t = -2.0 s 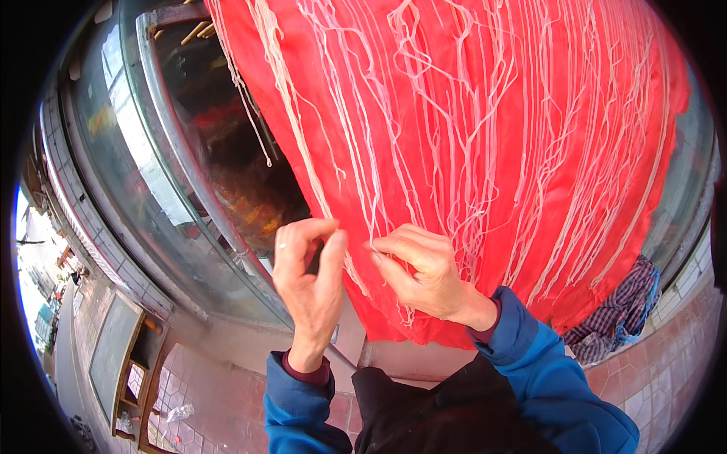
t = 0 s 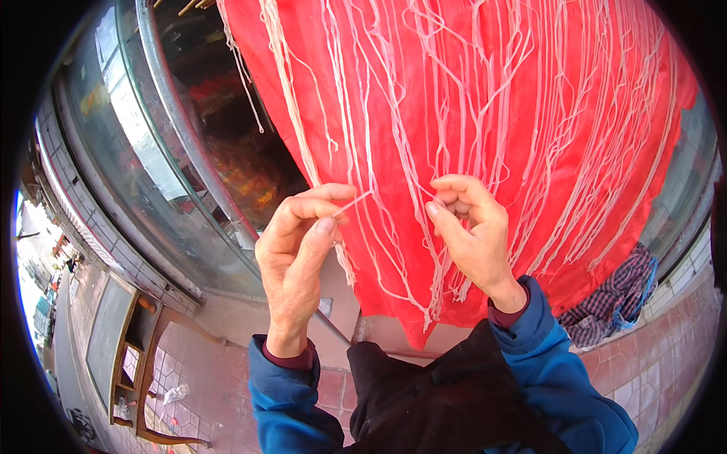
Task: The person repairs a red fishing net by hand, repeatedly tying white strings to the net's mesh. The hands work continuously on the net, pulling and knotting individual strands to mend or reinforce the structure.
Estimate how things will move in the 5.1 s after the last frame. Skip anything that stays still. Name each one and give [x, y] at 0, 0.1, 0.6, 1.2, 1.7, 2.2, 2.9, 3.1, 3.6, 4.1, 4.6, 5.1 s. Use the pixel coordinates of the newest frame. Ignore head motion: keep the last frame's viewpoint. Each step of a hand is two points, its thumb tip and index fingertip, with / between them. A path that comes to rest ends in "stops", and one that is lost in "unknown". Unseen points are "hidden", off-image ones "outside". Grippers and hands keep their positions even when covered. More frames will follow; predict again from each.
short white strand: [354, 202] [352, 203] [417, 258] [455, 294] [405, 317] [378, 323] [361, 377] [360, 390] [384, 371] [415, 363] [446, 342] [450, 342]
left hand: [330, 220]/[338, 214] [331, 224]/[340, 215] [411, 286]/[415, 278] [420, 276]/[434, 257] [406, 273]/[402, 266] [372, 329]/[365, 325] [343, 373]/[345, 372] [355, 375]/[358, 373] [375, 362]/[380, 360] [394, 357]/[400, 352] [427, 366]/[431, 354] [418, 366]/[416, 366]
right hand: [430, 207]/[434, 186] [440, 194]/[444, 176] [416, 226]/[407, 238] [466, 294]/[459, 303] [415, 336]/[410, 340] [429, 270]/[416, 263] [421, 279]/[412, 274] [397, 326]/[388, 320] [408, 356]/[404, 359] [423, 353]/[417, 357] [468, 321]/[461, 323] [488, 319]/[479, 327]

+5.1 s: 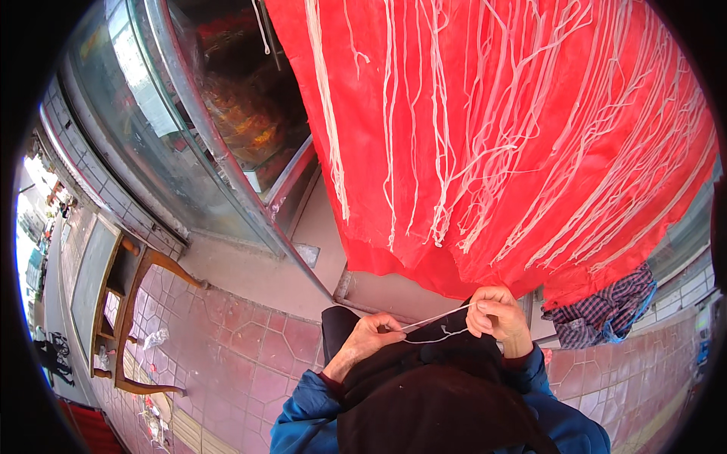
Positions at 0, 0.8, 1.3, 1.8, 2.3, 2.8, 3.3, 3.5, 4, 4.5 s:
short white strand: [437, 318] [458, 323] [447, 316] [443, 328] [429, 329] stops
long thin white strand: [389, 119] [390, 102] [384, 59] [375, 66] [390, 90] [386, 92] [387, 90] [386, 89] [384, 83] [380, 80]
left hand: [399, 336]/[397, 336] [378, 198]/[379, 197] [338, 229]/[341, 226] [356, 266]/[355, 267] [384, 275]/[386, 273] [380, 264]/[380, 254] [383, 204]/[380, 192] [391, 195]/[386, 182] [386, 182]/[379, 174] [381, 174]/[380, 165]
right hand: [483, 301]/[473, 308] [471, 318]/[459, 319] [462, 316]/[451, 316] [457, 320]/[445, 320] [449, 322]/[437, 324] [441, 323]/[430, 327] stops

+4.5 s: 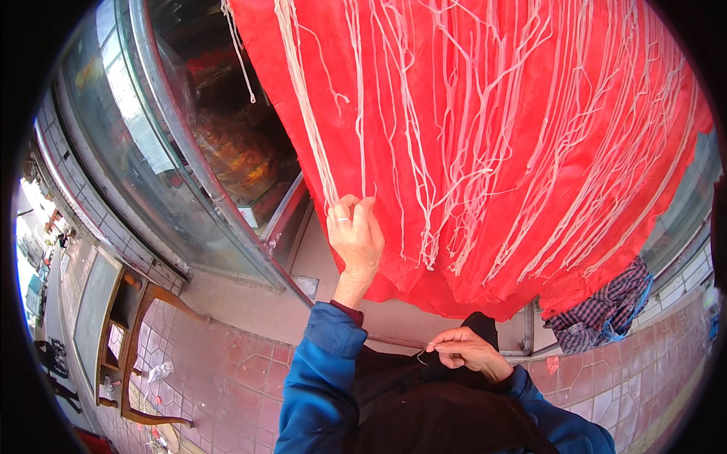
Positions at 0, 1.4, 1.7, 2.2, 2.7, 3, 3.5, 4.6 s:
short white strand: [423, 352] [419, 355] [417, 352] [421, 355] [395, 332] [369, 309] [297, 235] hidden
long thin white strand: [360, 119] [353, 130] outside stops
left hand: [369, 207]/[367, 198] [339, 175]/[335, 176] [315, 203]/[314, 205] [352, 363]/[348, 365] [347, 353]/[347, 353] [366, 327]/[368, 321] [276, 252]/[290, 245] unknown
right hand: [439, 346]/[429, 351] [434, 347]/[425, 354] [437, 344]/[428, 349] [424, 349]/[422, 354] [388, 333]/[401, 339] [365, 311]/[371, 318] [321, 222]/[321, 231] unknown

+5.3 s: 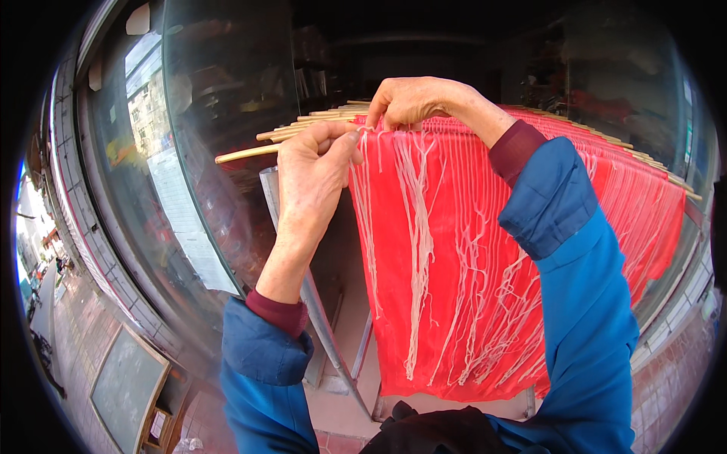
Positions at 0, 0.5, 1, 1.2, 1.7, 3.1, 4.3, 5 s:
short white strand: [363, 129] [366, 158] [363, 172] [357, 178] [356, 198] hidden hidden hidden
left hand: [353, 133]/[358, 131] [358, 167]/[360, 163] [352, 190]/[357, 182] [344, 197]/[345, 186] [351, 277]/[350, 275] [356, 127]/[349, 121] [407, 236]/[405, 232] [411, 227]/[409, 230]
right hand: [384, 134]/[375, 137] [436, 96]/[416, 99] [451, 306]/[436, 303] [449, 323]/[437, 322] [457, 344]/[446, 344] [471, 366]/[462, 367] [429, 265]/[425, 256] [428, 299]/[420, 280]

